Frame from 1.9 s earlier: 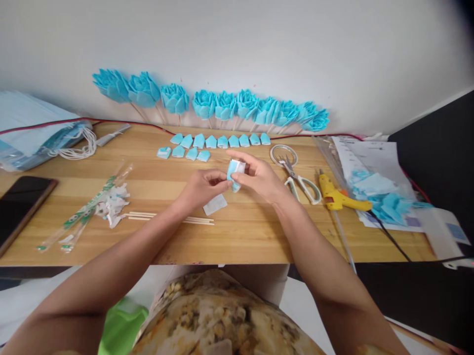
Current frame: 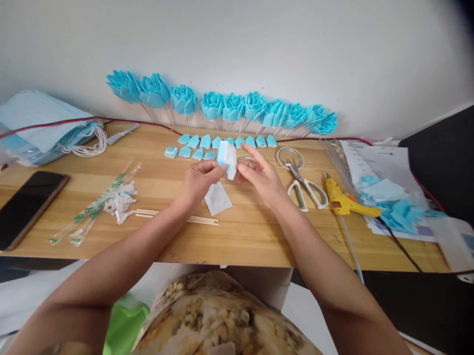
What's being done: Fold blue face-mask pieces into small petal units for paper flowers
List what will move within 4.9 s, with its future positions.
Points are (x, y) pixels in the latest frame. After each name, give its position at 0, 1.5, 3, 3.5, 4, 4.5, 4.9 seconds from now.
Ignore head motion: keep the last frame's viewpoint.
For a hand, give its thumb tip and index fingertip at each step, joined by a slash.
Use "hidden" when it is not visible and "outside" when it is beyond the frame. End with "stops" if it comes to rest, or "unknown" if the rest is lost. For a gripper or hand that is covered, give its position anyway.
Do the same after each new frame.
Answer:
small blue-and-white face-mask piece: (227, 158) (239, 176) (231, 181) (233, 170) (234, 178) (230, 179) (233, 170)
left hand: (229, 167)/(220, 179) (240, 178)/(229, 190) (234, 173)/(223, 188) (229, 171)/(219, 188) (239, 171)/(226, 188) (233, 169)/(222, 188) (230, 165)/(223, 185)
right hand: (237, 167)/(237, 143) (236, 172)/(238, 168) (240, 178)/(234, 178) (244, 162)/(236, 149) (242, 172)/(239, 171) (239, 176)/(234, 178) (242, 162)/(235, 167)

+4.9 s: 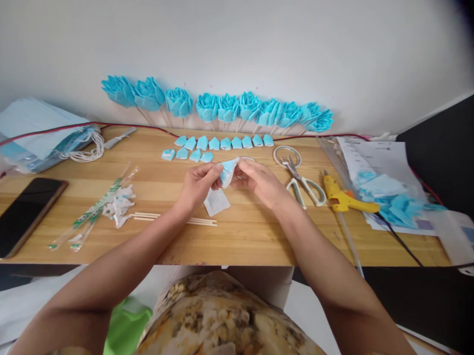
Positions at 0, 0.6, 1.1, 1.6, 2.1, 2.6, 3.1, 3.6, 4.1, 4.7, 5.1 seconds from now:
small blue-and-white face-mask piece: (229, 171) (230, 171) (229, 171) (231, 171) (231, 173) (233, 171) (229, 171) (223, 163) (223, 162) (225, 164) (229, 165)
left hand: (225, 166)/(219, 186) (231, 164)/(220, 186) (226, 165)/(217, 186) (221, 157)/(220, 184) (227, 170)/(223, 172) (225, 165)/(224, 171) (229, 173)/(221, 179) (222, 165)/(216, 174) (226, 165)/(216, 174) (227, 170)/(220, 177) (229, 172)/(222, 177)
right hand: (238, 162)/(231, 167) (230, 172)/(237, 178) (226, 175)/(231, 179) (229, 174)/(236, 178) (228, 176)/(234, 179) (232, 174)/(236, 178) (229, 175)/(236, 180) (229, 177)/(234, 186) (232, 173)/(223, 174) (228, 172)/(231, 166) (229, 173)/(230, 172)

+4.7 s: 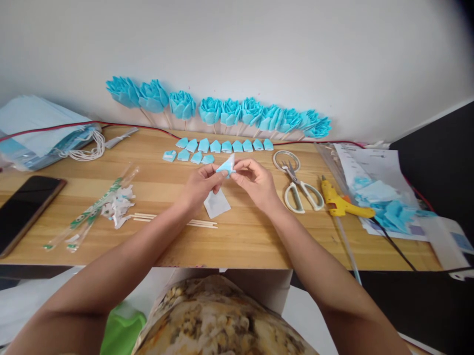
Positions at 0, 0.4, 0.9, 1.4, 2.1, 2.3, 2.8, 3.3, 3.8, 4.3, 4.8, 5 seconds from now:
small blue-and-white face-mask piece: (227, 167) (231, 168) (230, 168) (233, 169) (232, 176) (232, 178) (228, 177) stops
left hand: (229, 172)/(222, 179) (231, 174)/(224, 180) (229, 175)/(223, 180) (233, 175)/(227, 179) (235, 179)/(225, 187) (236, 182)/(225, 188) (232, 178)/(225, 184) stops
right hand: (230, 175)/(233, 169) (232, 176)/(232, 175) (232, 176)/(232, 175) (232, 173)/(240, 179) (232, 174)/(233, 173) (233, 174)/(234, 174) (236, 172)/(227, 172) (240, 173)/(223, 172) (241, 172)/(225, 168) (235, 172)/(236, 176) stops

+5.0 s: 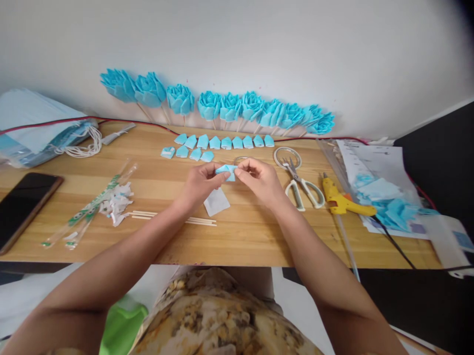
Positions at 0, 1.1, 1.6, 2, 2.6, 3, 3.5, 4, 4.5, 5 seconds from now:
small blue-and-white face-mask piece: (227, 172) (224, 168) (224, 169) (224, 169) (232, 167) (233, 165) (229, 163) (231, 166) (233, 163) (235, 170)
left hand: (231, 174)/(224, 178) (227, 170)/(222, 175) (228, 170)/(223, 174) (228, 170)/(223, 175) (225, 163)/(226, 169) (226, 165)/(222, 176) (229, 171)/(224, 174) (228, 172)/(223, 175) (230, 172)/(226, 174) (224, 161)/(228, 163)
right hand: (235, 171)/(238, 176) (233, 170)/(237, 173) (232, 172)/(235, 177) (232, 172)/(235, 173) (239, 169)/(238, 155) (238, 167)/(238, 153) (231, 171)/(230, 154) (239, 167)/(236, 151) (242, 160)/(238, 155) (241, 165)/(241, 165)

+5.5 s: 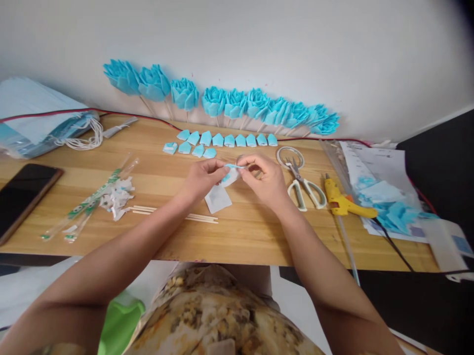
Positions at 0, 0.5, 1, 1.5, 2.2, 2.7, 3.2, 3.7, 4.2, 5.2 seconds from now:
small blue-and-white face-mask piece: (230, 175) (231, 175) (230, 171) (237, 170) (230, 161) (232, 161) (232, 162) (233, 166) (237, 164) (227, 159)
left hand: (235, 169)/(227, 174) (234, 166)/(229, 172) (231, 164)/(225, 169) (233, 163)/(233, 165) (226, 159)/(222, 162) (229, 161)/(225, 164) (228, 161)/(224, 166) (229, 164)/(225, 171) (237, 166)/(232, 169) (230, 164)/(223, 170)
right hand: (240, 169)/(237, 167) (243, 171)/(234, 172) (236, 168)/(236, 151) (239, 168)/(239, 149) (234, 170)/(237, 168) (237, 169)/(236, 172) (236, 168)/(238, 171) (234, 167)/(238, 148) (238, 167)/(241, 146) (234, 169)/(234, 170)

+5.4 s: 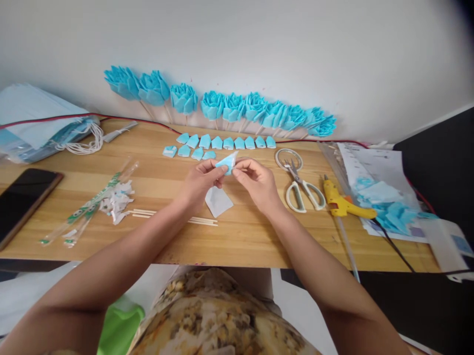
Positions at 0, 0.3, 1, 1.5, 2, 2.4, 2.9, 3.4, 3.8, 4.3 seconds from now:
small blue-and-white face-mask piece: (227, 163) (228, 164) (231, 165) (231, 168) (232, 170) (230, 174) (228, 170) (228, 170) (231, 171) (230, 174)
left hand: (230, 168)/(223, 173) (231, 169)/(222, 174) (231, 171)/(225, 177) (232, 173)/(226, 181) (235, 174)/(226, 181) (234, 175)/(227, 182) (234, 170)/(227, 178) (231, 171)/(225, 176) (235, 171)/(227, 178) (229, 166)/(225, 173)
right hand: (233, 171)/(234, 173) (232, 171)/(234, 162) (230, 173)/(233, 174) (235, 168)/(238, 176) (237, 167)/(238, 171) (238, 170)/(234, 172) (242, 169)/(228, 170) (242, 166)/(233, 160) (233, 174)/(239, 179) (232, 177)/(238, 181)

